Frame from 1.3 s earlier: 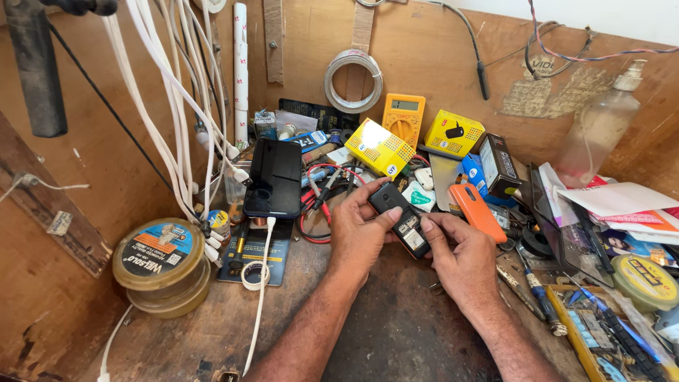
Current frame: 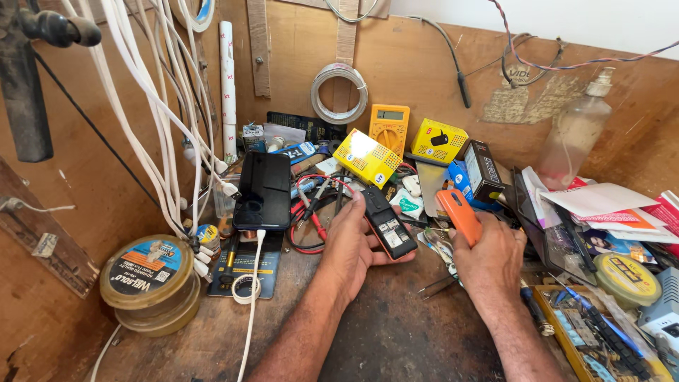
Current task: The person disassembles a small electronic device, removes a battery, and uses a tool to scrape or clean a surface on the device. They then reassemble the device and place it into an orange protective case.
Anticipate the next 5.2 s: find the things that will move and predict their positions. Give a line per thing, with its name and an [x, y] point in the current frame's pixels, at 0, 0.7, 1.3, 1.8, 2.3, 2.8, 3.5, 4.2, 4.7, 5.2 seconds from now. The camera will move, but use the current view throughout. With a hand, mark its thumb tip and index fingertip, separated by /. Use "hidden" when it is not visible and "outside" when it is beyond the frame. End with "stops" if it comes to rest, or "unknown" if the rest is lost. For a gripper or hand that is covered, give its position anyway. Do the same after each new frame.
small black mobile phone: [387, 223] [381, 226] hidden hidden [368, 221] [373, 233] hidden hidden hidden hidden
orange phone back case: [462, 216] [390, 220] [375, 219] [375, 215] [375, 225] [378, 236] [373, 226] [375, 219] [367, 221] [389, 208]
left hand: [356, 194]/[382, 199] [351, 193]/[383, 196] [373, 212]/[371, 194] [371, 196]/[377, 194] [352, 189]/[354, 179] [358, 185]/[361, 193] [354, 197]/[357, 185] [362, 199]/[366, 188] [348, 188]/[348, 183] [390, 213]/[377, 186]
right hand: [456, 232]/[476, 216] [392, 248]/[404, 212] [389, 239]/[404, 220] [392, 241]/[398, 243] [388, 245]/[404, 226] [393, 243]/[393, 241] [388, 240]/[395, 218] [379, 245]/[390, 238] [386, 245]/[388, 244] [408, 232]/[410, 230]

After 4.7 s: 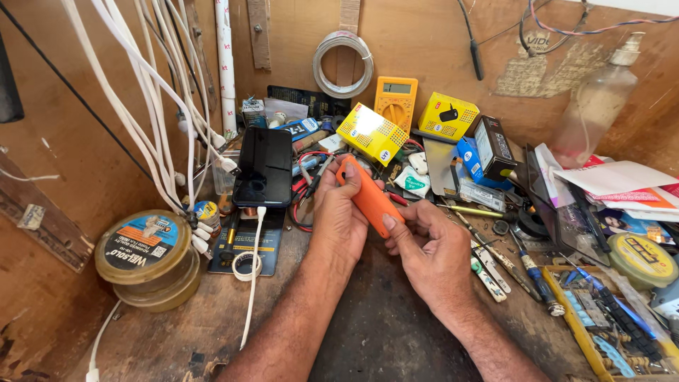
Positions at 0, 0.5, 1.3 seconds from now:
orange phone back case: [370, 197] [393, 183] [411, 189]
left hand: [351, 163]/[351, 158] [394, 189]/[381, 161] [387, 188]/[388, 171]
right hand: [389, 222]/[392, 221] [413, 209]/[415, 207] [428, 215]/[435, 204]

